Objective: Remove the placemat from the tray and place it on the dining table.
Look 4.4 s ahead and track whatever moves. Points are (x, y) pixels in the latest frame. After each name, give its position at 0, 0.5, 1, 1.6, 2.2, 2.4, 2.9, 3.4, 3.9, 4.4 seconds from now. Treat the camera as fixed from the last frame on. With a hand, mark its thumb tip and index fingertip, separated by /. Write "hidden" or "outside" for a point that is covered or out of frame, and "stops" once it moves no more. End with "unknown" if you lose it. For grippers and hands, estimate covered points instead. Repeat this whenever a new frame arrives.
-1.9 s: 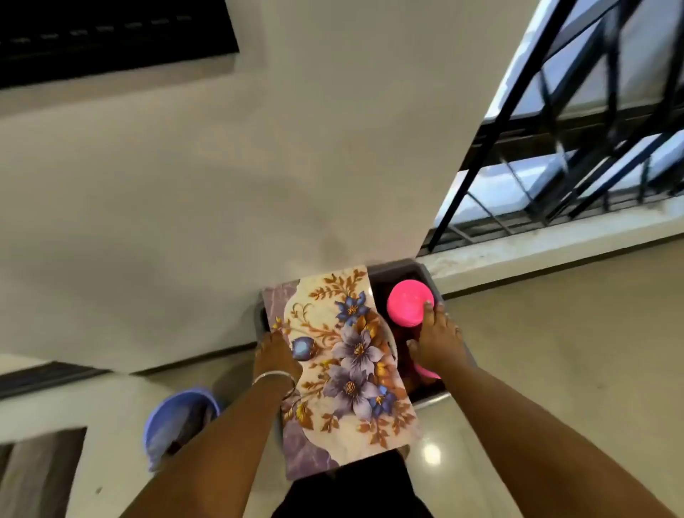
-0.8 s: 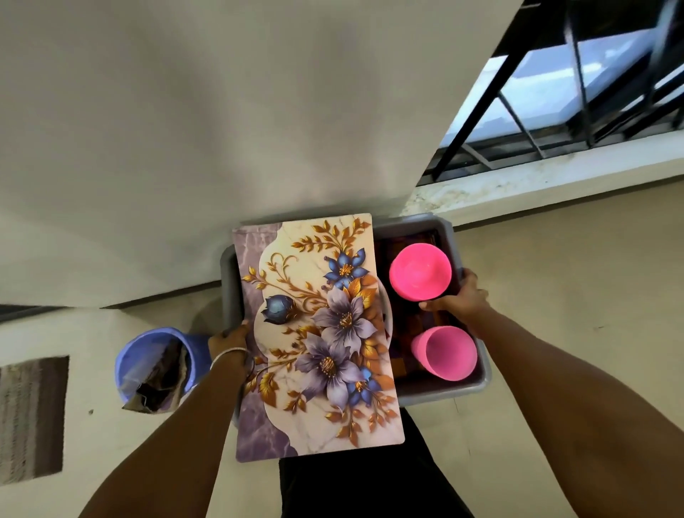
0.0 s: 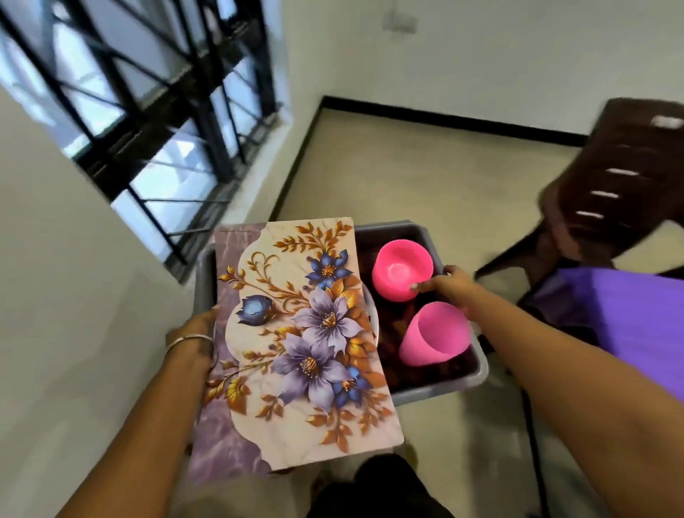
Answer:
grey plastic tray with dishes: (342, 320) (592, 365) outside outside outside outside outside outside outside outside
floral placemat: (296, 340) (508, 339) outside outside outside outside outside outside outside outside
left hand: (223, 301)/(214, 325) (460, 269)/(463, 288) outside outside outside outside outside outside outside outside
right hand: (415, 288)/(435, 273) outside outside unknown

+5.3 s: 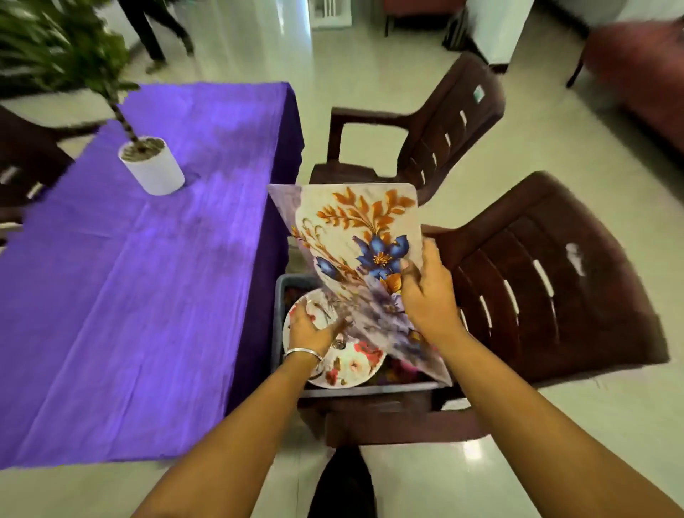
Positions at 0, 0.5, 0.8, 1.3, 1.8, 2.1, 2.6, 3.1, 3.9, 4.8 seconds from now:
floral placemat: (361, 272) (280, 312) (107, 347) outside (16, 352) (125, 324) (82, 328) (75, 334) (61, 330) (61, 330)
floral placemat: hidden hidden hidden hidden outside (44, 350) (36, 331) outside outside (54, 315)
left hand: (349, 313)/(314, 303) (203, 320)/(186, 312) (45, 366)/(14, 349) outside outside outside outside outside outside outside
right hand: (406, 266)/(405, 242) (370, 179)/(375, 144) (190, 204)/(199, 169) (77, 335)/(74, 326) (137, 321)/(144, 318) (169, 320)/(183, 314) (32, 355)/(108, 340) (23, 389)/(62, 357) outside outside/(41, 314)

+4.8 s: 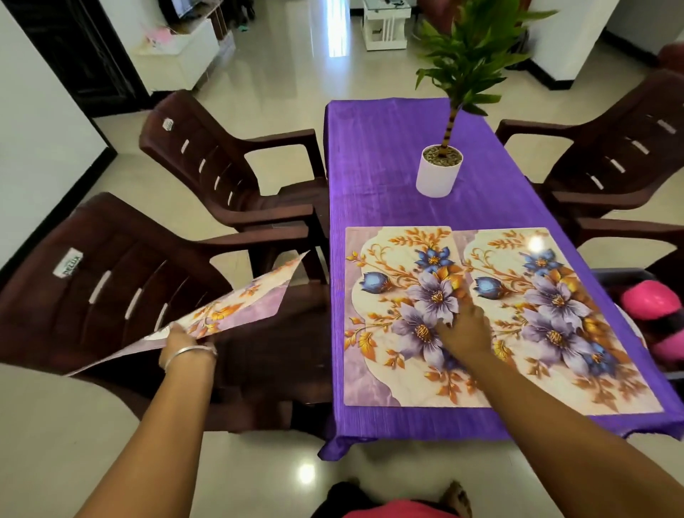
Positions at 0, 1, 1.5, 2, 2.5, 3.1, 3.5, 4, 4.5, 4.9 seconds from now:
floral placemat: (545, 308) (548, 309) (559, 310) (559, 309) (551, 311) stops
floral placemat: (411, 307) (412, 321) stops
floral placemat: (214, 316) (265, 317) (280, 317) (296, 317) (296, 315) (293, 314) (292, 312) (272, 318) (249, 325) (245, 327)
left hand: (178, 321)/(180, 332) (257, 317)/(255, 322) unknown
right hand: (435, 323)/(461, 301) (504, 343)/(515, 325) (514, 345)/(528, 323) (512, 343)/(528, 323) (507, 342)/(523, 322) (513, 342)/(529, 323) (513, 342)/(529, 324) (417, 373)/(432, 317) (413, 381)/(422, 322) (410, 382)/(422, 324)

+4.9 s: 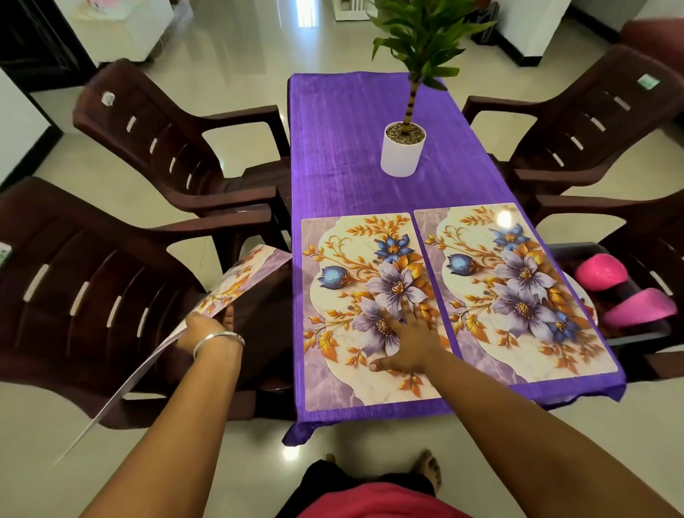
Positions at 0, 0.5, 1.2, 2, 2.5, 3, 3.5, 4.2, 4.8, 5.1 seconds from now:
floral placemat: (195, 318) (181, 328) (21, 312) outside outside outside outside outside outside outside
left hand: (197, 313)/(191, 318) (188, 321)/(180, 327) outside outside outside outside outside outside outside outside
right hand: (370, 364)/(382, 306) (370, 365)/(382, 306) (168, 177)/(183, 194) outside outside outside outside outside outside outside

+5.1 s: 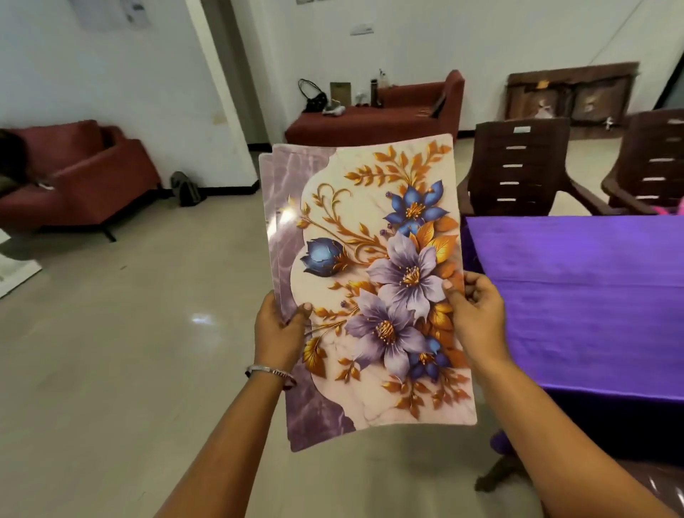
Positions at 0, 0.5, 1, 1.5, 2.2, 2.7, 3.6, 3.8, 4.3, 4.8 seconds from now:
floral placemat: (374, 288) (462, 231) (552, 249) (567, 275) (597, 299) (592, 295) (589, 302) (595, 305) stops
floral placemat: hidden (404, 193) (509, 186) (549, 207) (552, 213) (554, 207) (547, 209) stops
left hand: (306, 304)/(298, 290) (416, 211)/(411, 207) (515, 214)/(519, 211) (556, 237)/(553, 229) (548, 233)/(561, 212) (502, 263)/(553, 256) (504, 270)/(545, 265) (507, 273)/(549, 270) stops
right hand: (448, 280)/(454, 275) (526, 243)/(526, 243) (578, 287)/(604, 290) (595, 331)/(619, 345) (539, 290)/(604, 297) (516, 278)/(570, 284) (503, 284)/(557, 287) (504, 290)/(558, 290) stops

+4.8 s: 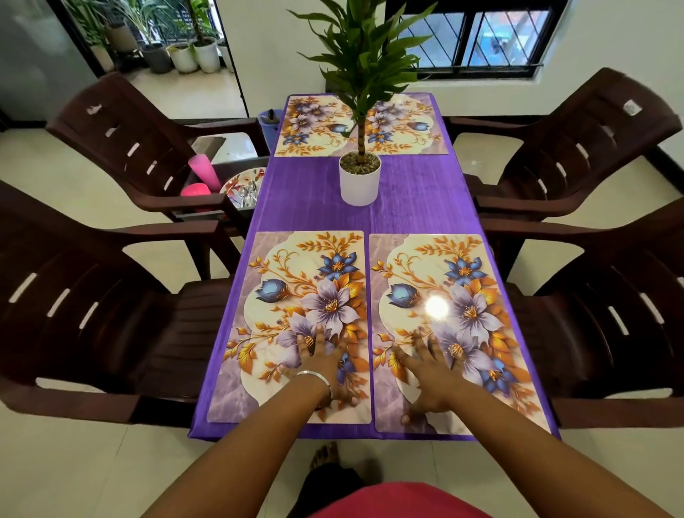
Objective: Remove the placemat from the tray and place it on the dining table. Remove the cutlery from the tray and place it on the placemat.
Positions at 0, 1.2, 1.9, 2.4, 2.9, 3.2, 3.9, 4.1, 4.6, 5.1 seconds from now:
floral placemat: (299, 318) (297, 318) (297, 320) (297, 331) (295, 332) (294, 343) (86, 401) (86, 401) hidden hidden
left hand: (356, 398)/(344, 338) (342, 391)/(332, 325) (343, 402)/(329, 333) (326, 422)/(308, 349) (324, 426)/(308, 352) (322, 402)/(296, 336) outside outside outside outside
right hand: (401, 413)/(396, 343) (393, 397)/(401, 325) (393, 400)/(402, 331) (390, 407)/(398, 339) (392, 414)/(400, 346) (358, 384)/(372, 311) outside outside outside outside

